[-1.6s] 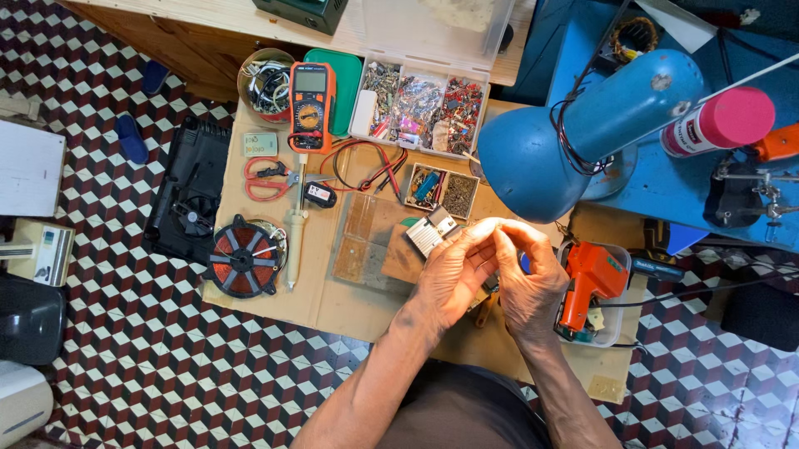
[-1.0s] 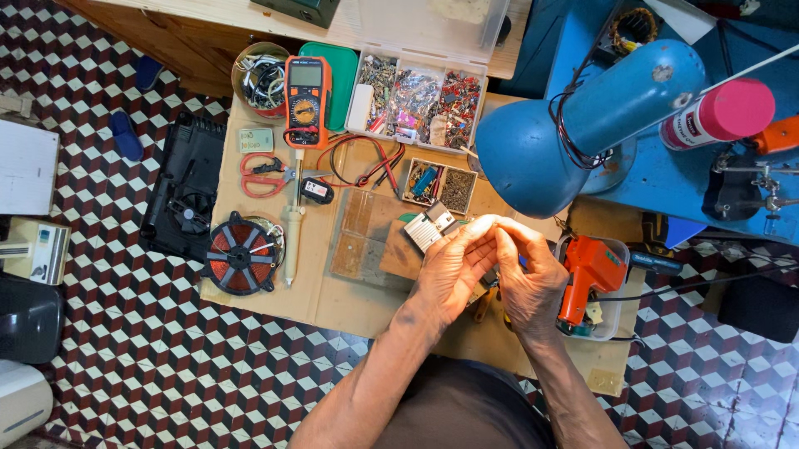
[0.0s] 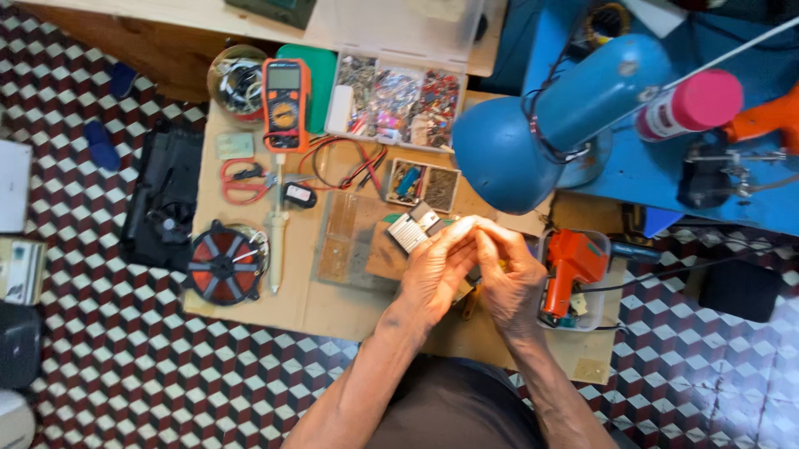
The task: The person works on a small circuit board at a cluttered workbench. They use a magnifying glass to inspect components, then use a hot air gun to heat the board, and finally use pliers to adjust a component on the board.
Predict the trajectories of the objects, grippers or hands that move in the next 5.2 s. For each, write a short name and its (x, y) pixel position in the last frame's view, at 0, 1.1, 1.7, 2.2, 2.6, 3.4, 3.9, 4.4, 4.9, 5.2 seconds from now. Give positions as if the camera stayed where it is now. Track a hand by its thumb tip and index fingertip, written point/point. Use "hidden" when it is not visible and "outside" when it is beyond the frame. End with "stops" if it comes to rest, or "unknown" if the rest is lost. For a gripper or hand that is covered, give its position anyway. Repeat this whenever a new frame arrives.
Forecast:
black helping-hands magnifier with clips: (734, 175) (734, 175) (734, 175) (734, 175) outside (470, 301) (470, 293) stops
tiny electronic component with wire leads: hidden (481, 250) (477, 240) hidden hidden hidden (479, 229) stops
left hand: (458, 227)/(469, 223) (458, 240)/(468, 228) (464, 237)/(458, 210) (446, 237)/(444, 214) (463, 240)/(458, 215) (466, 239)/(452, 205) (468, 236)/(459, 201) (469, 231)/(462, 203) stops
right hand: (481, 237)/(481, 222) (507, 251)/(501, 242) (498, 247)/(490, 237) (767, 220)/(721, 218) outside (466, 300)/(466, 280) (471, 287)/(466, 273) (470, 286)/(468, 267) stops

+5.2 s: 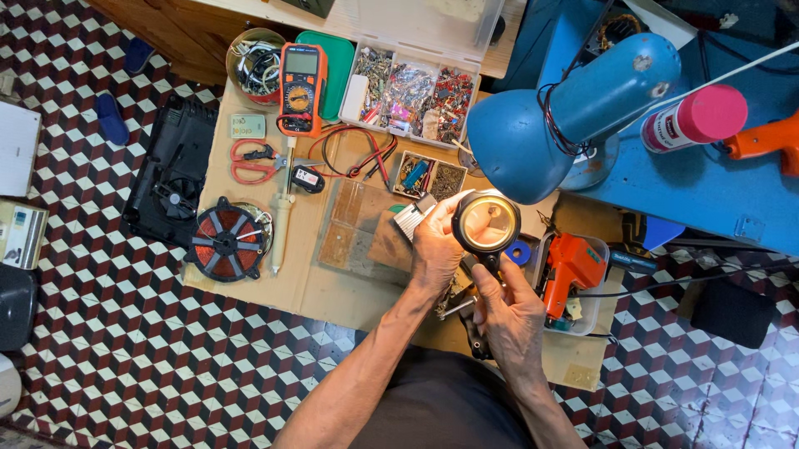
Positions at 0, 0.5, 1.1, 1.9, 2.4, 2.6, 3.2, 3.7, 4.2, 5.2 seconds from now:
black helping-hands magnifier with clips: (486, 268) (485, 267) (482, 266) (482, 266) (485, 265) (493, 268) outside outside outside outside
left hand: (482, 217)/(476, 193) (480, 222)/(474, 193) (474, 214)/(473, 192) (473, 216)/(472, 194) (479, 217)/(477, 197) (484, 218)/(488, 200) (456, 230)/(459, 220) (453, 238)/(454, 226) (463, 237)/(463, 228) (568, 343)/(565, 336)
right hand: (478, 274)/(480, 254) (478, 275)/(481, 252) (475, 273)/(477, 252) (474, 273)/(477, 252) (475, 273)/(482, 245) (487, 278)/(484, 262) outside (790, 172)/(790, 171) (680, 196)/(671, 194) outside

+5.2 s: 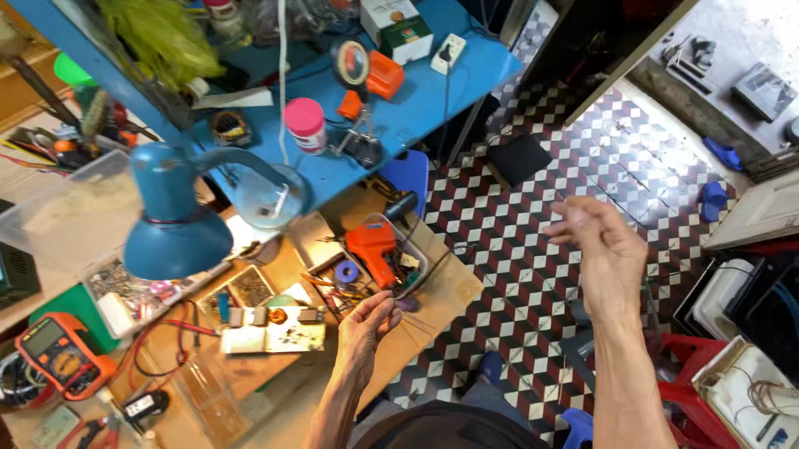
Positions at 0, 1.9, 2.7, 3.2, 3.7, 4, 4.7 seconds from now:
pink and white gooseneck magnifier: hidden outside (382, 334) outside outside outside (196, 407)
left hand: (386, 300)/(390, 294) (397, 52)/(394, 58) (454, 396)/(448, 385) outside outside outside (207, 429)/(206, 426)
right hand: (576, 210)/(569, 196) outside (276, 235)/(264, 264) outside outside outside outside

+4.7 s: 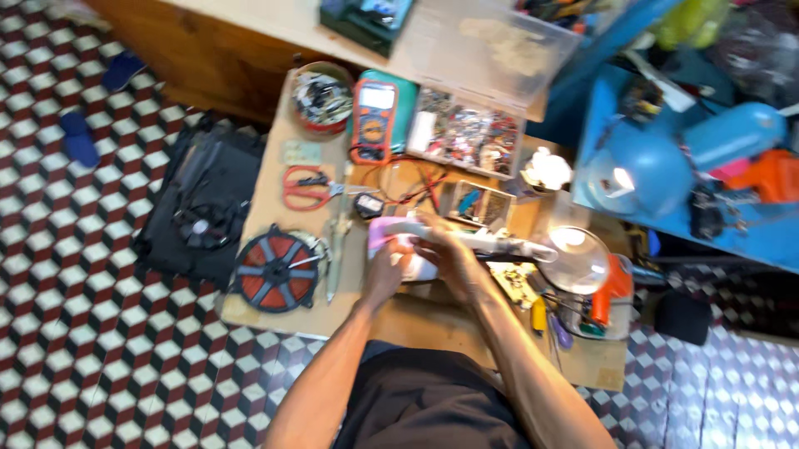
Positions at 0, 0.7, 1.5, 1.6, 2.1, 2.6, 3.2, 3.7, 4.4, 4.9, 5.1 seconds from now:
pink and white gooseneck magnifier: (452, 243) (478, 251) (479, 253) (524, 258) (468, 258) stops
left hand: (409, 255)/(407, 252) (409, 249)/(405, 246) (408, 251)/(406, 247) (423, 257)/(422, 253) (525, 277)/(521, 268) (532, 273)/(530, 262) (535, 266)/(526, 254) (535, 267)/(535, 265) (534, 270)/(536, 270) (529, 270)/(525, 262) (526, 271)/(524, 264)
right hand: (435, 231)/(417, 218) (613, 300)/(591, 264) (586, 291)/(589, 251) (596, 293)/(601, 249) (572, 284)/(552, 269) (551, 271)/(540, 261) (553, 269)/(537, 259) (554, 271)/(539, 257) (552, 272)/(538, 261) stops

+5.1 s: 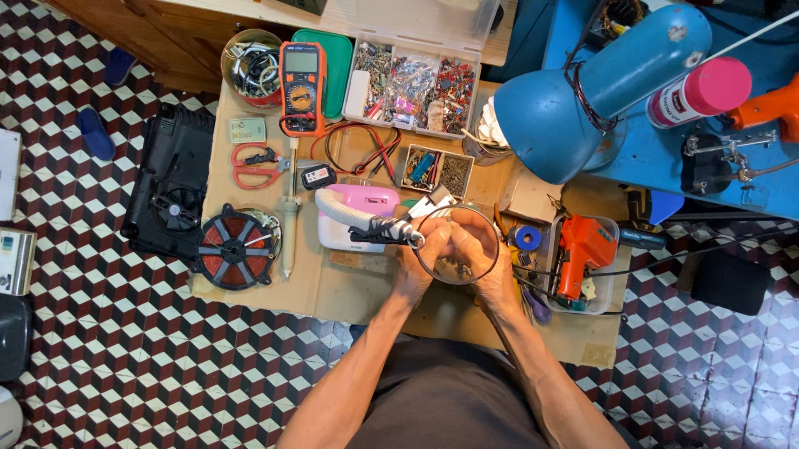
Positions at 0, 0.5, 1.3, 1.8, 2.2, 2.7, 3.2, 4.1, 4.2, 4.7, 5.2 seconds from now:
left hand: (443, 231)/(446, 223) (439, 232)/(442, 223) (440, 229)/(443, 221) (439, 232)/(445, 225) (437, 234)/(445, 227) (458, 234)/(459, 215) (450, 250)/(450, 235) (447, 243)/(443, 224) stops
right hand: (459, 233)/(454, 217) (455, 234)/(452, 223) (453, 235)/(450, 223) (460, 235)/(455, 225) (460, 234)/(454, 224) (522, 223)/(511, 215) (653, 155)/(662, 153) (627, 161)/(633, 162) (629, 160)/(633, 163) (629, 158)/(635, 157) (638, 164)/(637, 160)

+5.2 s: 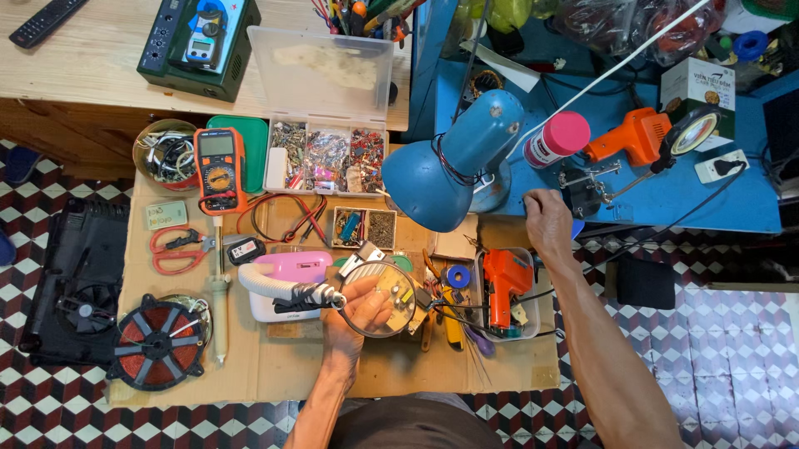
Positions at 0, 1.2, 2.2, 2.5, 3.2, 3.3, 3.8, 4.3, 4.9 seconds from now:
tiny electronic component with wire leads: hidden hidden hidden (377, 284) (395, 283) stops
left hand: (378, 296)/(373, 280) (374, 299)/(369, 284) (368, 289)/(373, 280) (368, 289)/(375, 282) (382, 287)/(383, 269) (382, 287)/(385, 268) (382, 284)/(394, 278) stops
right hand: (529, 200)/(528, 196) (521, 206)/(527, 207) (402, 282)/(399, 270) (385, 288)/(384, 270) (406, 279)/(404, 267) (406, 278)/(405, 267) (405, 275)/(404, 266) stops

